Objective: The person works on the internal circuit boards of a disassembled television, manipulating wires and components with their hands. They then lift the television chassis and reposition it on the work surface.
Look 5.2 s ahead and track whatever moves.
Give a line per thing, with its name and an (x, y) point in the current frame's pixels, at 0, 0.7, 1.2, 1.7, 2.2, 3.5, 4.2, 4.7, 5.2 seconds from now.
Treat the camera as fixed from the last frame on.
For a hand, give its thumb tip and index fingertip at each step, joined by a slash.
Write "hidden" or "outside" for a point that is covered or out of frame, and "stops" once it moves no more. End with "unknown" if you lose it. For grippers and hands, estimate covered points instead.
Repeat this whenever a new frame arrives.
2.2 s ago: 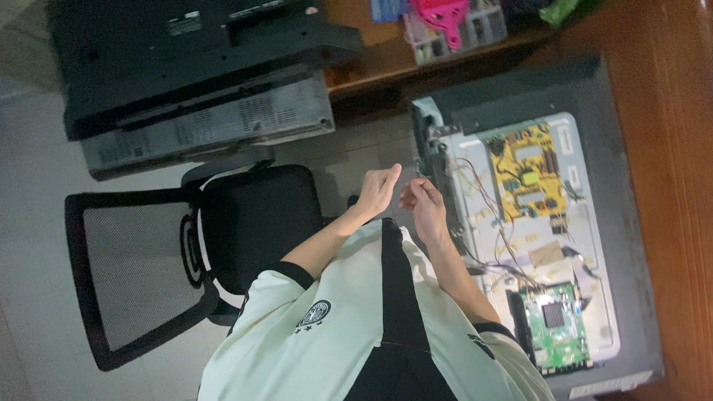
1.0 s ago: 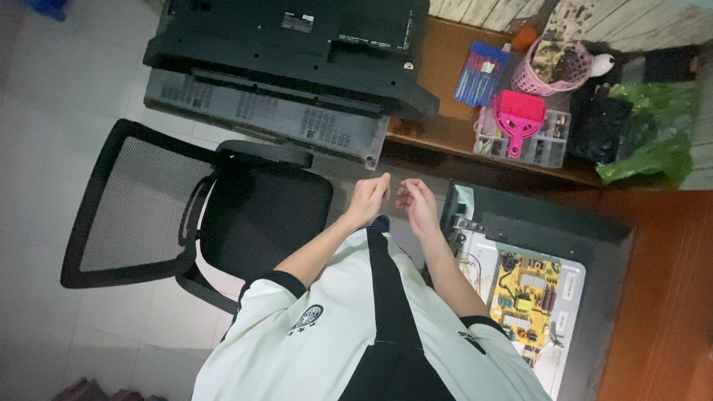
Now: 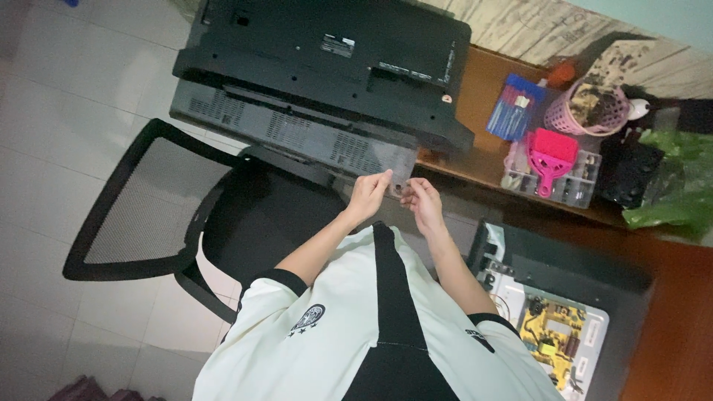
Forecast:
left hand: (389, 173)/(384, 194) (299, 116)/(299, 126) (286, 89)/(285, 90) (273, 58)/(265, 54) (256, 67)/(238, 105) (256, 58)/(250, 99) (268, 57)/(247, 98) (278, 57)/(248, 99) (277, 55)/(243, 91)
right hand: (412, 180)/(408, 182) (385, 131)/(382, 133) (392, 98)/(388, 99) (425, 92)/(428, 91) (405, 116)/(410, 136) (389, 106)/(383, 140) (399, 101)/(394, 134) (394, 85)/(399, 127) (396, 87)/(405, 130)

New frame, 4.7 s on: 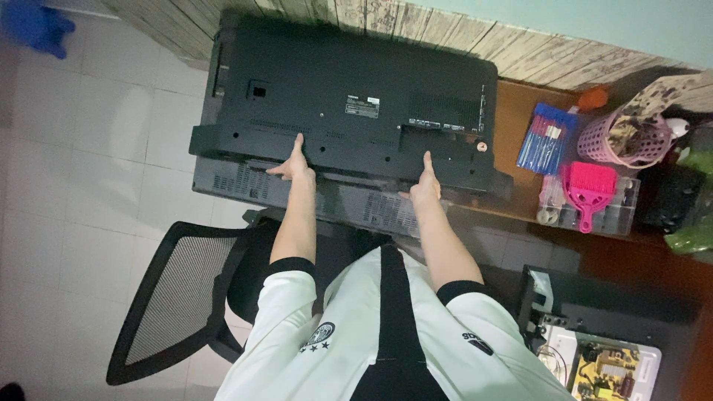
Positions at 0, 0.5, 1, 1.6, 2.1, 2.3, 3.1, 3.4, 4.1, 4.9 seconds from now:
black plastic TV back cover: (353, 108) (350, 108) (352, 109) (371, 113) (428, 127) (465, 145) (627, 273) (664, 318) outside outside
left hand: (301, 134)/(272, 173) (299, 132)/(267, 168) (290, 132)/(267, 164) (294, 151)/(278, 186) (325, 172)/(314, 188) (360, 186)/(347, 192) (534, 288)/(495, 252) (570, 293)/(533, 268) (605, 365)/(574, 319) outside/(557, 373)
right hand: (426, 151)/(431, 183) (429, 152)/(439, 189) (440, 157)/(447, 182) (468, 174)/(473, 195) (515, 214)/(519, 243) (543, 246)/(537, 272) (650, 397)/(609, 400) outside outside outside

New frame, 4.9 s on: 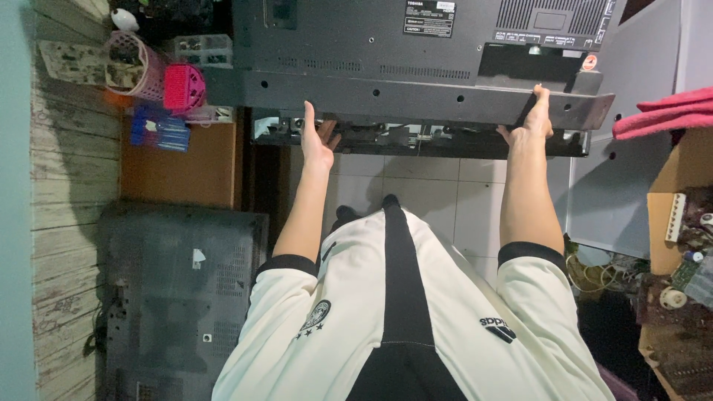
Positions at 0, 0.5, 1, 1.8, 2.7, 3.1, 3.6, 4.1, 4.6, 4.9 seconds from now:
black plastic TV back cover: (417, 25) (416, 31) (418, 41) (416, 46) (416, 48) (416, 48) (416, 48) (417, 53) stops
left hand: (306, 106)/(312, 117) (311, 115)/(315, 128) (317, 117)/(322, 134) (324, 120)/(328, 137) (325, 134)/(321, 144) (370, 130)/(363, 122) (360, 127)/(370, 85) (346, 122)/(368, 96) (356, 125)/(368, 100) (353, 126)/(368, 99)
right hand: (537, 88)/(540, 118) (537, 89)/(545, 124) (531, 95)/(550, 133) (526, 87)/(555, 139) (511, 137)/(512, 139) (475, 123)/(493, 95) (462, 130)/(476, 89) (459, 137)/(474, 96) stops

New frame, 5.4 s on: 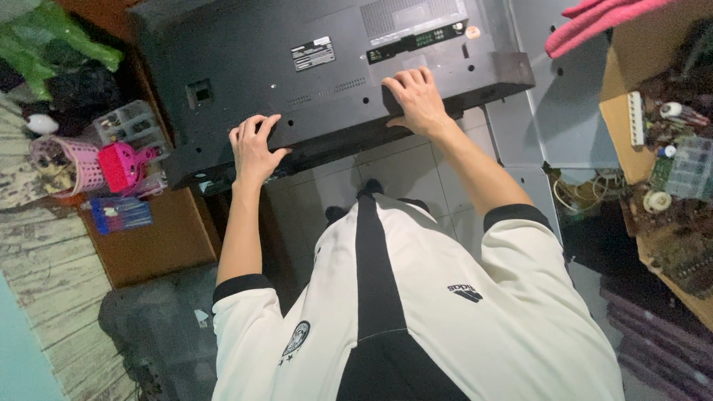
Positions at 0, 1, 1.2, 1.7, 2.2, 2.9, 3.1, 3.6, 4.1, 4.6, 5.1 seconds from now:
black plastic TV back cover: (310, 58) (309, 56) (308, 58) (320, 57) (316, 56) (319, 66) (323, 69) (326, 67) (331, 66) stops
left hand: (287, 149)/(277, 117) (173, 152)/(167, 181) (166, 156)/(175, 183) (272, 146)/(244, 129) (289, 154)/(270, 120) (293, 160)/(276, 129) (288, 159)/(280, 132) (301, 161)/(284, 134) (304, 163)/(290, 134) (342, 151)/(338, 118) (374, 137)/(378, 107)
right hand: (386, 128)/(384, 82) (393, 124)/(387, 80) (397, 124)/(388, 81) (405, 124)/(398, 81) (408, 120)/(397, 77) (407, 124)/(399, 83) (407, 126)/(400, 87) (413, 127)/(404, 87) (418, 112)/(409, 87) (407, 129)/(436, 101) (444, 110)/(490, 95)

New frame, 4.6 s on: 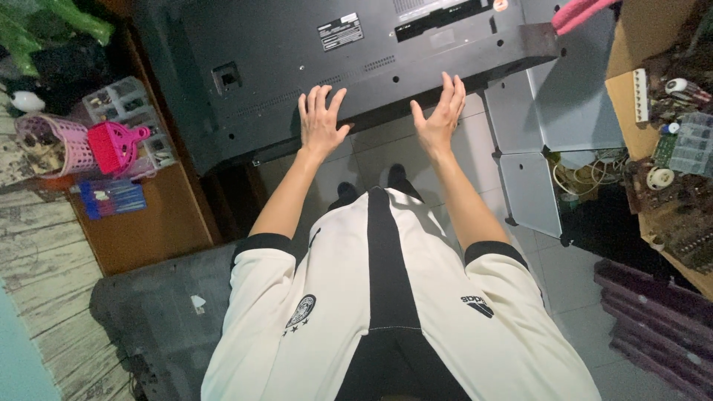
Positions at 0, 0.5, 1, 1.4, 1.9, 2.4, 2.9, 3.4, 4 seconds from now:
black plastic TV back cover: (335, 37) (339, 36) (347, 36) (350, 36) (341, 40) (334, 43) (331, 45) stops
left hand: (346, 127)/(343, 92) (379, 113)/(384, 79) (377, 113)/(386, 80) (367, 119)/(370, 81) (305, 140)/(296, 102) (282, 136)/(282, 101) (292, 137)/(284, 101) (290, 138)/(289, 107) (284, 136)/(292, 107)
right hand: (413, 103)/(444, 71) (450, 84)/(496, 69) (455, 84)/(494, 66) (479, 80)/(515, 63) (414, 104)/(415, 59) (406, 103)/(407, 58) stops

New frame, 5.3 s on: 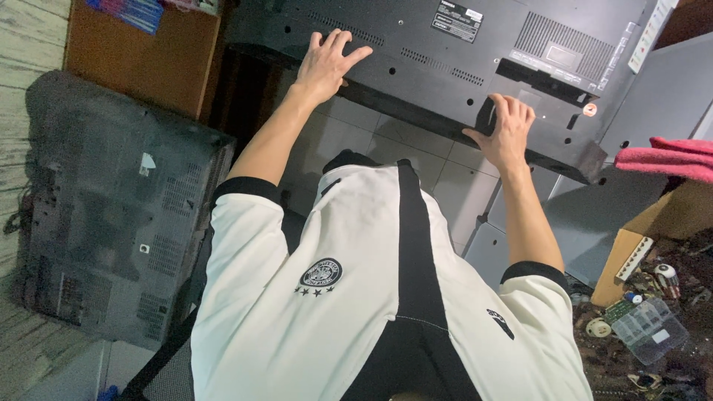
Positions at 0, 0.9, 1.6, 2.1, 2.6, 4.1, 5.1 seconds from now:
black plastic TV back cover: (447, 25) (440, 23) (442, 26) (453, 26) (454, 32) (459, 32) (466, 28)
left hand: (334, 76)/(367, 48) (333, 84)/(350, 46) (331, 69)/(296, 81) (345, 73)/(309, 91) (343, 72)/(312, 92) (355, 86)/(384, 61) (358, 86)/(385, 57)
right hand: (463, 129)/(491, 95) (454, 131)/(481, 97) (454, 132)/(483, 98) (471, 138)/(496, 97) (477, 139)/(500, 96) (457, 130)/(492, 96) (458, 131)/(493, 98)

